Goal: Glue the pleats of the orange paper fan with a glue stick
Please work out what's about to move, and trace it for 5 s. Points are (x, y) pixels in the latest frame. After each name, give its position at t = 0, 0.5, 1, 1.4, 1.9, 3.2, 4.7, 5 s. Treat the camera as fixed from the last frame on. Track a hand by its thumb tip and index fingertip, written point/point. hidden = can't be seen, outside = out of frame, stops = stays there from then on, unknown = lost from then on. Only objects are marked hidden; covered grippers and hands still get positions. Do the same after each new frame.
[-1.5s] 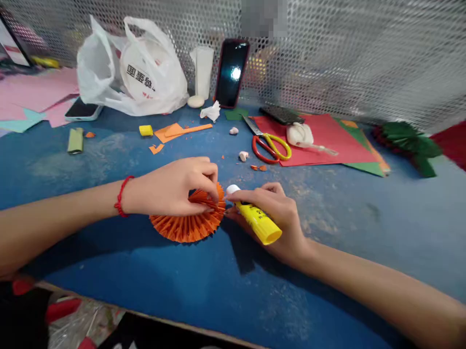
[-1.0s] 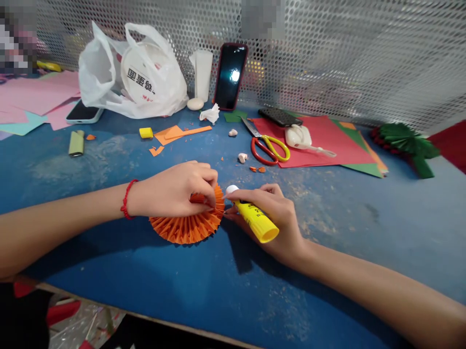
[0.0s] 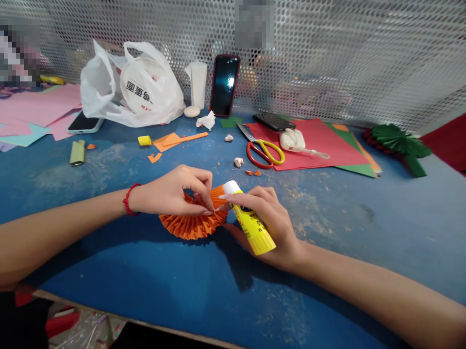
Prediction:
orange pleated paper fan: (194, 215) (194, 213) (194, 215) (194, 215) (200, 209) (204, 212) (204, 201) (199, 203)
yellow glue stick: (249, 219) (250, 220) (251, 223) (247, 224) (251, 214) (261, 219) (265, 193) (273, 194)
left hand: (210, 211)/(212, 214) (210, 210)/(212, 213) (210, 210)/(212, 214) (210, 211)/(211, 216) (214, 204)/(215, 207) (221, 204)/(223, 202) (205, 226)/(187, 220) (199, 221)/(181, 215)
right hand: (229, 221)/(225, 201) (229, 221)/(226, 203) (228, 223)/(225, 206) (231, 224)/(221, 207) (236, 219)/(229, 196) (243, 206)/(242, 196) (241, 196)/(249, 183) (246, 197)/(256, 184)

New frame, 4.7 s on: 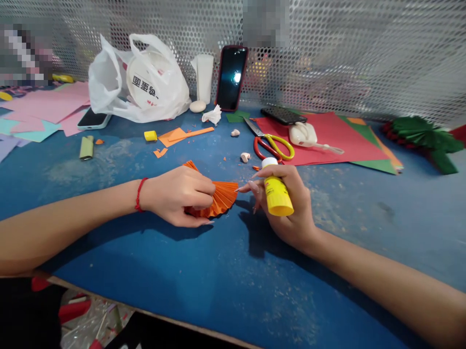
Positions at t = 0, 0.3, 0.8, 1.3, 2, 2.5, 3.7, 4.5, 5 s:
orange pleated paper fan: (210, 196) (206, 198) (200, 188) (199, 188) (199, 187) (198, 184) (196, 177) stops
yellow glue stick: (275, 188) (284, 189) (295, 179) (297, 192) (274, 166) (283, 168) (290, 165) (288, 159) (284, 194)
left hand: (211, 220)/(193, 214) (206, 215)/(187, 208) (219, 214)/(242, 196) unknown
right hand: (249, 191)/(257, 178) (254, 192)/(266, 178) (264, 185)/(279, 168) (286, 205)/(282, 177) (262, 182)/(259, 159) (270, 181)/(268, 161) (263, 183)/(276, 159) (263, 183)/(274, 157) (260, 208)/(258, 188)

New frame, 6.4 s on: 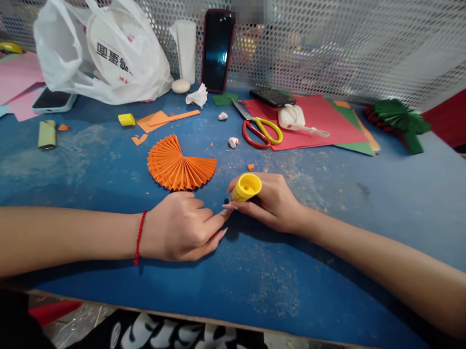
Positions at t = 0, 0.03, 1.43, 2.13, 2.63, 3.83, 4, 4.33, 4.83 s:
yellow glue stick: (244, 190) (244, 189) (246, 192) (246, 191) (261, 193) (268, 232) (276, 222) (292, 202) (276, 204)
left hand: (223, 229)/(229, 213) (223, 228)/(229, 213) (223, 231)/(229, 217) (224, 230)/(228, 216) (224, 218)/(227, 215) (228, 217)/(227, 225) (230, 213)/(229, 222) (224, 212)/(231, 203) (219, 237)/(230, 218)
right hand: (229, 204)/(234, 200) (228, 204)/(233, 200) (231, 206)/(236, 204) (231, 204)/(233, 202) (240, 209)/(237, 202) (235, 238)/(236, 214) unknown

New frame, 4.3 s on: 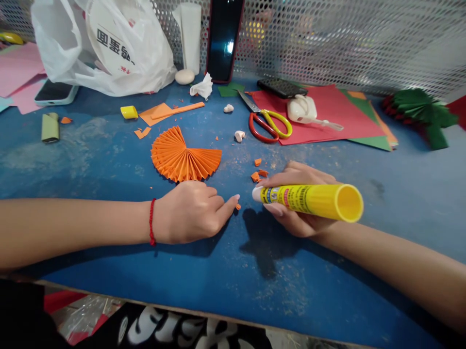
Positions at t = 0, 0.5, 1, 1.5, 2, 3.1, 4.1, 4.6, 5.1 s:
orange pleated paper fan: (184, 156) (184, 156) (184, 156) (184, 156) (184, 156) (184, 156) (184, 156) (184, 156) (175, 172)
yellow glue stick: (306, 199) (286, 201) (254, 208) (253, 201) (252, 201) (295, 174) (292, 170) (297, 173) (284, 182)
small orange paper scrap: (237, 207) (240, 212) (235, 220) hidden hidden (240, 211) (241, 181) (240, 181) (232, 184)
left hand: (229, 208)/(237, 200) (224, 234)/(236, 214) (227, 234)/(214, 230) (226, 233)/(217, 227) (225, 232)/(215, 228) (239, 219)/(229, 217) (235, 181)/(234, 186) (217, 142)/(214, 143) (199, 170)/(184, 160)
right hand: (262, 205)/(261, 191) (248, 209)/(256, 205) (235, 223)/(243, 216) (235, 217)/(244, 213) (235, 218)/(244, 213) (264, 185)/(261, 191) (250, 190)/(274, 161) (253, 185)/(277, 157) (246, 190)/(261, 165)

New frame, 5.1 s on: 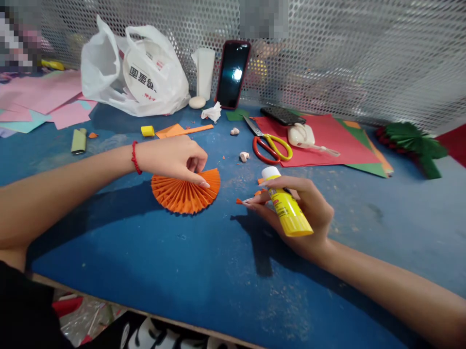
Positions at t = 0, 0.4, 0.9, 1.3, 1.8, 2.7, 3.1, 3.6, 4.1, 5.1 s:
orange pleated paper fan: (186, 186) (193, 234) (195, 238) (196, 234) (195, 236) (194, 235) (194, 235) (193, 234) (196, 233) (201, 237)
yellow glue stick: (285, 204) (292, 232) (271, 243) (266, 244) (268, 240) (271, 230) (268, 227) (266, 225) (259, 227) (264, 234)
small orange paper scrap: (239, 202) (238, 217) (235, 224) (233, 224) hidden hidden hidden hidden hidden hidden
left hand: (208, 186)/(194, 176) (222, 218)/(206, 215) (227, 221)/(206, 218) (225, 227)/(207, 228) (224, 223)/(223, 235) (228, 226)/(226, 231) (226, 225)/(222, 226) (223, 221)/(221, 228) (225, 222)/(220, 231) (230, 225)/(225, 225)
right hand: (251, 208)/(265, 187) (256, 216)/(257, 214) (254, 222)/(241, 226) (251, 224)/(238, 226) (254, 223)/(239, 223) (247, 219)/(242, 210) (246, 218)/(241, 211) (248, 218)/(243, 208) (244, 224)/(236, 209) (247, 221)/(240, 217)

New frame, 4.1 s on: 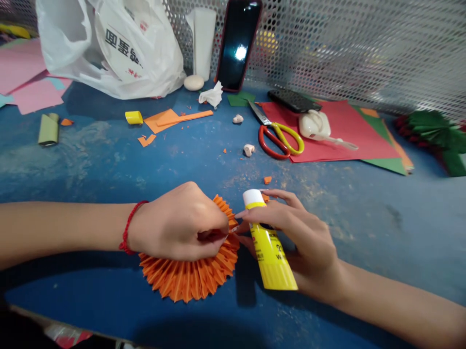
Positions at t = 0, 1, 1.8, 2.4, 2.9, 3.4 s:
orange pleated paper fan: (189, 252) (197, 250) (203, 214) (197, 155) (193, 140) (193, 140)
yellow glue stick: (268, 243) (275, 254) (336, 207) (370, 105) (327, 83) (379, 99)
black smartphone: (294, 101) (294, 101) (294, 101) (294, 101) (294, 101) (325, 83)
left hand: (226, 235)/(220, 243) (232, 237)/(225, 235) (239, 265)/(250, 206) (214, 189)/(240, 171) (322, 93)/(330, 95) (308, 59)/(353, 56)
right hand: (249, 234)/(241, 221) (253, 233)/(246, 231) (290, 199)/(306, 186) (304, 127)/(349, 96) (291, 103)/(319, 80) (334, 111)/(374, 89)

